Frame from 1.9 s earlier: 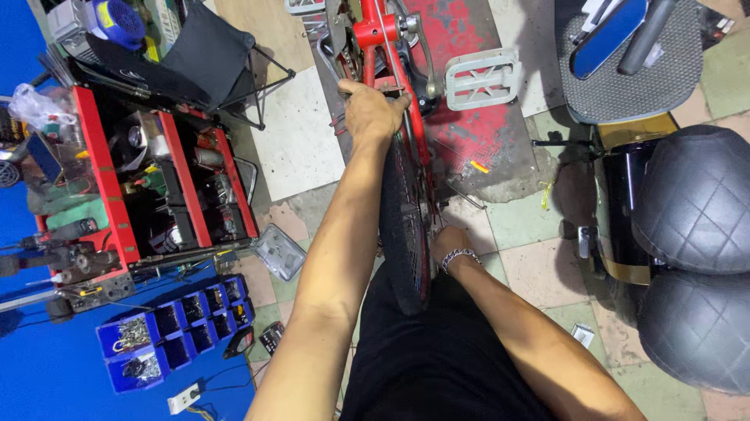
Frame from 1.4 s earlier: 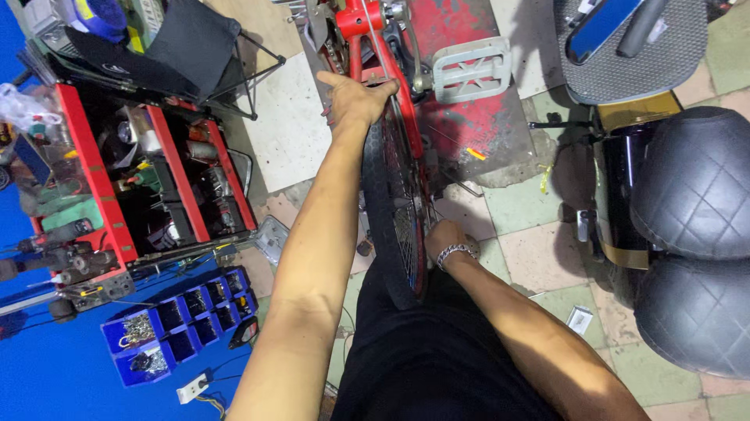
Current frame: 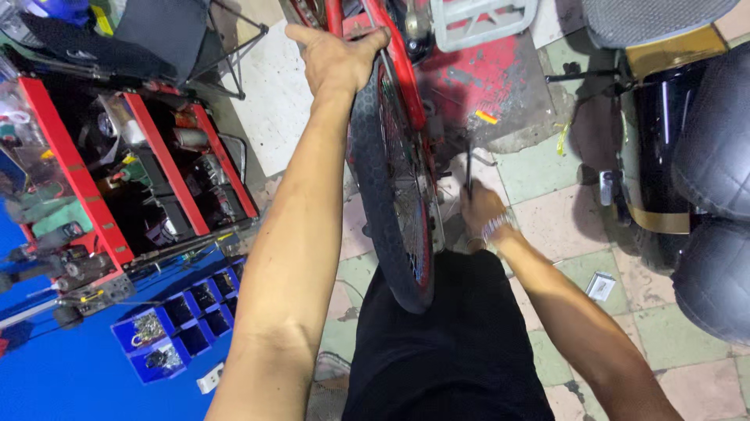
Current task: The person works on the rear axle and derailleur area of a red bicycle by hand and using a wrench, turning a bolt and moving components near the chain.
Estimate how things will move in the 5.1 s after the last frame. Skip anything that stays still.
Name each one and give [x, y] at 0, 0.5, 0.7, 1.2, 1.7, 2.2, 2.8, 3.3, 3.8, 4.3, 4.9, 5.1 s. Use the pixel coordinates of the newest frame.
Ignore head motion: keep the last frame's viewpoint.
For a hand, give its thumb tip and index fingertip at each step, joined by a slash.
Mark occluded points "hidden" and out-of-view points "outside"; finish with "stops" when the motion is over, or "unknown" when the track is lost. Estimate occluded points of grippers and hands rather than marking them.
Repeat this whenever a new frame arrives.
silver combination wrench: [469, 175] [466, 191] [461, 192] [451, 157] [456, 219] [450, 160] [453, 130] [453, 128] [452, 133] [445, 209] [462, 209] [462, 184]
left hand: [384, 34]/[285, 29] [387, 33]/[289, 28] [386, 30]/[283, 22] [377, 28]/[289, 22] [382, 33]/[294, 25] [385, 37]/[292, 32] [387, 37]/[292, 30] [387, 35]/[289, 31] [381, 29]/[307, 32] [385, 35]/[285, 31] [390, 29]/[300, 28] [391, 31]/[292, 27]
right hand: [464, 191]/[471, 193] [470, 200]/[480, 206] [464, 196]/[478, 203] [444, 165]/[453, 172] [445, 225]/[450, 229] [455, 159]/[451, 142] [451, 117]/[453, 124] [449, 111]/[450, 119] [446, 106]/[449, 113] [449, 247]/[448, 215] [470, 240]/[471, 226] [461, 196]/[463, 178]

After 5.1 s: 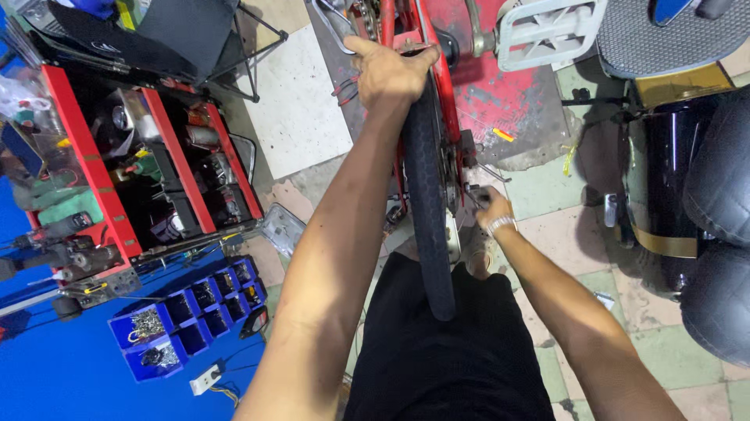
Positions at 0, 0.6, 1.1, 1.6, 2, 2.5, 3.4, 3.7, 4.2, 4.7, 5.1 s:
silver combination wrench: [478, 195] [487, 189] [490, 207] [494, 176] [476, 186] [470, 183] [474, 159] [482, 150] [486, 141] [504, 184] [487, 232]
left hand: [437, 48]/[340, 37] [436, 50]/[336, 37] [435, 47]/[338, 32] [401, 69]/[344, 67] [392, 202]/[384, 199] [393, 207]/[396, 204] [397, 203]/[399, 205] stops
right hand: [478, 207]/[479, 189] [483, 193]/[487, 193] [493, 218]/[502, 223] [484, 185]/[494, 182] [473, 210]/[477, 213] [467, 183]/[462, 170] [468, 142]/[463, 144] [477, 127]/[471, 138] [480, 124]/[486, 130] [496, 199]/[499, 187] [496, 261]/[500, 236]

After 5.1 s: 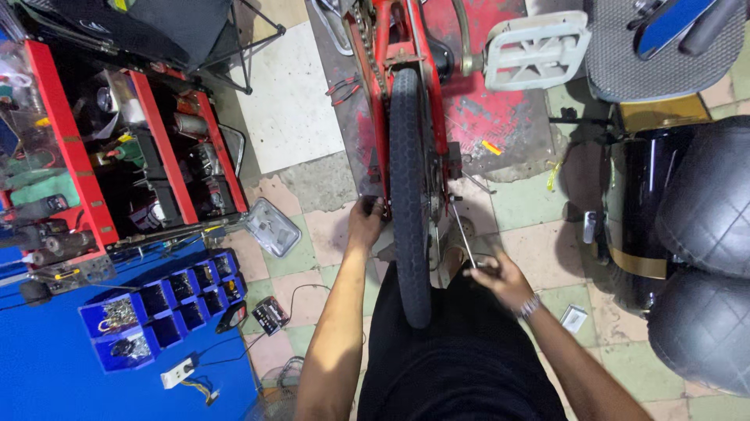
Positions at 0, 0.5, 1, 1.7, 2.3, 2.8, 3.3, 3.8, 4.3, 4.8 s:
silver combination wrench: [464, 237] [468, 146] [500, 167] [467, 198] [475, 147] [470, 228] [457, 214] [468, 216] [471, 183] [476, 186]
right hand: [471, 266]/[476, 243] [475, 108]/[468, 117] [496, 154]/[500, 174] [460, 195]/[458, 197] [496, 94]/[494, 100] [473, 250]/[468, 220] [448, 220]/[449, 218] [460, 203]/[457, 212] [456, 184]/[457, 204] [460, 191]/[461, 203]

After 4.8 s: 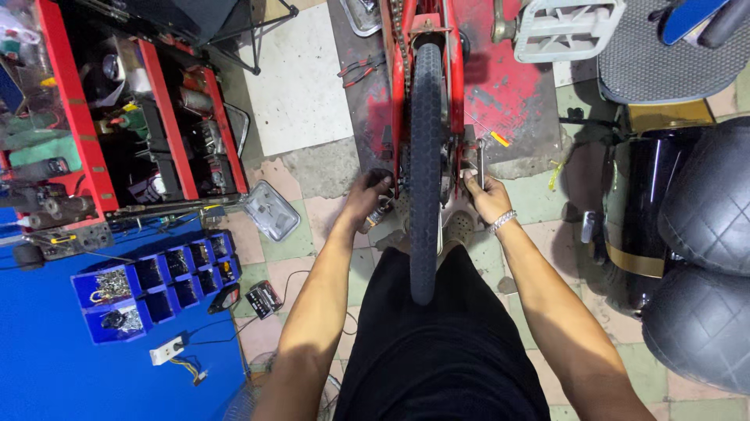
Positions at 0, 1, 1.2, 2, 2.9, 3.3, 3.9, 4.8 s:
silver combination wrench: [480, 171] [484, 169] [490, 172] [509, 210] [324, 192] [328, 200] [362, 135] [357, 137]
left hand: [387, 178]/[389, 178] [391, 179]/[389, 179] [389, 179]/[388, 180] [375, 199]/[368, 193] [335, 182]/[336, 179] [338, 191]/[336, 187] [367, 129]/[364, 134] [358, 117]/[353, 123]
right hand: [464, 175]/[464, 188] [465, 178]/[466, 181] [468, 182]/[469, 178] [494, 220]/[481, 231] [387, 200]/[418, 163] [384, 199]/[414, 162] [383, 203]/[414, 167] [380, 195]/[413, 156]

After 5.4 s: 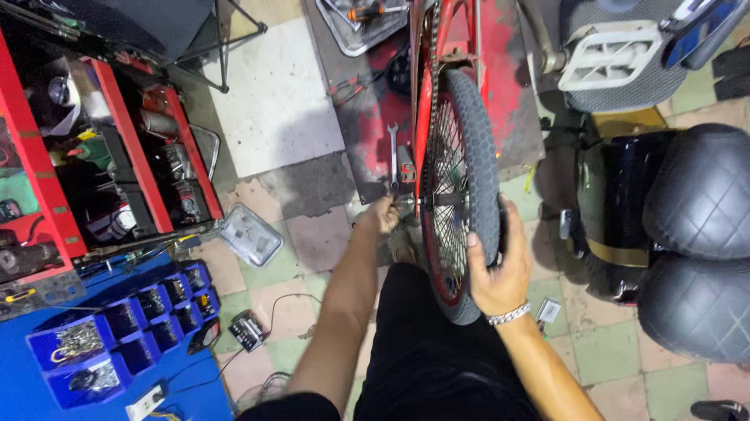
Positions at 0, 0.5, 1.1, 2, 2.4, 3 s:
silver combination wrench: [396, 203] [384, 217] [404, 209] [400, 211] [398, 205] [399, 203]
left hand: [394, 191]/[397, 200] [395, 219]/[391, 210] [409, 211]/[405, 206] [407, 209]/[403, 210] [410, 203]/[406, 206] [410, 199]/[403, 205]
right hand: [471, 236]/[506, 200] [512, 207]/[515, 206] [482, 197]/[485, 216] [479, 201]/[477, 210] [481, 199]/[478, 204] [490, 198]/[484, 196]

